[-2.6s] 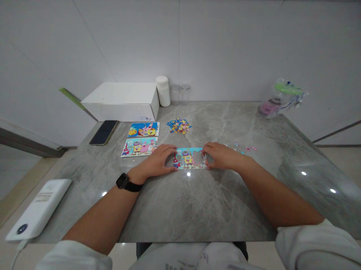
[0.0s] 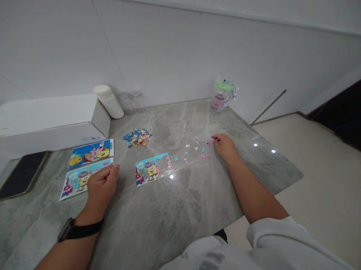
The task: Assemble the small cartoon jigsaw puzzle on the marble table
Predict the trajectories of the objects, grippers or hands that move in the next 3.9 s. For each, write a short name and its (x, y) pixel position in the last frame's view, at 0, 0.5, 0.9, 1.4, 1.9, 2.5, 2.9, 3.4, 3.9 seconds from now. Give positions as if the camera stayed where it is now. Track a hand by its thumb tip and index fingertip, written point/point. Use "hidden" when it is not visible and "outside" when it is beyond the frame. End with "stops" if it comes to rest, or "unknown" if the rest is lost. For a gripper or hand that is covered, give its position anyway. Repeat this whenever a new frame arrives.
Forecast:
right hand: (215, 141)/(210, 138) (199, 146)/(196, 144) (199, 148)/(195, 147) (196, 151)/(198, 151) (196, 151)/(196, 150) (191, 154)/(187, 153) (191, 156)/(189, 156) (193, 158)/(191, 157) (194, 158)/(192, 159)

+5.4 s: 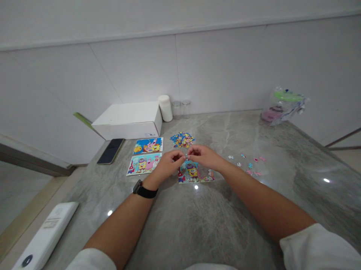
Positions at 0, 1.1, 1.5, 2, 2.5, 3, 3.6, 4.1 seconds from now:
pale teal puzzle piece: (186, 156) (182, 164) (182, 167) (182, 167) (182, 167) (182, 168) (183, 169) (186, 171)
left hand: (186, 157)/(184, 162) (181, 170)/(180, 171) (183, 181)/(179, 173) (183, 180)/(180, 173) stops
right hand: (186, 159)/(188, 157) (186, 168)/(184, 169) (185, 170)/(183, 171) (186, 170)/(183, 170) (186, 169)/(182, 170) (186, 170)/(183, 169) (185, 172)/(183, 172) (194, 165)/(193, 166)

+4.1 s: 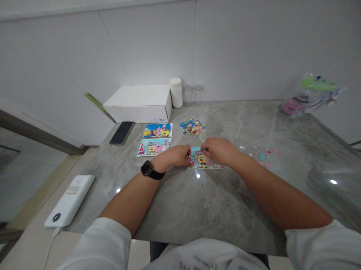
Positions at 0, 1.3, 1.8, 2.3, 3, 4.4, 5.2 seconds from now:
turquoise puzzle piece: (262, 157) (262, 157) (262, 157) (262, 157) (262, 157) (270, 154) (212, 146)
left hand: (190, 166)/(189, 156) (185, 133)/(178, 145) (184, 131)/(177, 142) (184, 131)/(177, 141) (184, 130)/(177, 140) (180, 128)/(174, 140) (181, 135)/(177, 150)
right hand: (203, 152)/(202, 152) (249, 137)/(249, 136) (279, 149)/(281, 149) (280, 150)/(275, 147) (278, 148)/(272, 146) (271, 158)/(271, 157) (210, 153)/(211, 149)

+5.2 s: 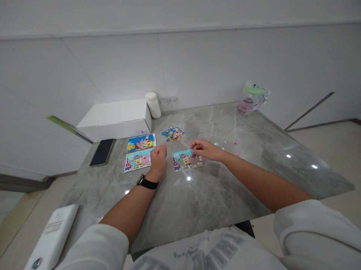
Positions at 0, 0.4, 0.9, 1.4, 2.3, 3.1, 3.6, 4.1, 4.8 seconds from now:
turquoise puzzle piece: (191, 149) (187, 154) (185, 152) (184, 156) (180, 159) (180, 159) (181, 156) hidden hidden
left hand: (164, 143)/(162, 157) (169, 147)/(165, 160) (166, 145)/(164, 158) (166, 145)/(164, 158) (180, 176)/(181, 167) (181, 175)/(183, 171) (181, 175)/(183, 167) (180, 176)/(182, 166) (176, 158)/(174, 150)
right hand: (191, 154)/(191, 150) (185, 159)/(187, 157) (187, 159)/(185, 158) (188, 160)/(185, 159) (183, 162)/(181, 162) (182, 162)/(182, 162) (182, 158)/(181, 159) (204, 141)/(203, 141) (220, 139)/(217, 139)

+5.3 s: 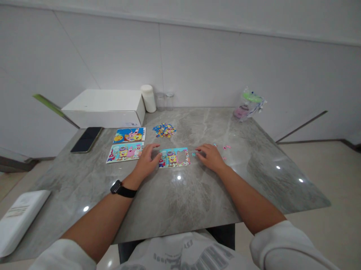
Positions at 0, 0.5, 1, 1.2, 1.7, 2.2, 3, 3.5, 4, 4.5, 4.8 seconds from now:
right hand: (197, 153)/(195, 151) (198, 153)/(197, 152) (204, 150)/(199, 149) (204, 149)/(201, 148) (216, 144)/(213, 143) (209, 153)/(203, 151) (205, 156)/(207, 158) (206, 161)/(203, 158) (206, 162)/(205, 160) (204, 160)/(205, 160) (200, 154)/(201, 153)

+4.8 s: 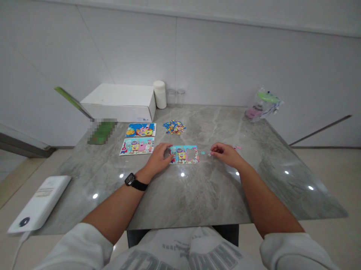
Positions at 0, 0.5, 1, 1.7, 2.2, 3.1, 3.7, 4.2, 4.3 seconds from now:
pink and purple puzzle piece: (210, 153) (196, 134) (189, 145) (188, 149) (189, 148) (188, 149) (188, 150) (189, 150) hidden
left hand: (173, 154)/(173, 147) (182, 150)/(184, 141) (185, 160)/(185, 148) (186, 164)/(187, 153) stops
right hand: (210, 153)/(211, 152) (195, 134)/(195, 135) (190, 147)/(189, 147) (189, 148)/(187, 148) (190, 147)/(188, 147) (189, 151)/(188, 149) (190, 150)/(189, 151) (193, 152)/(189, 151) (194, 150)/(190, 149)

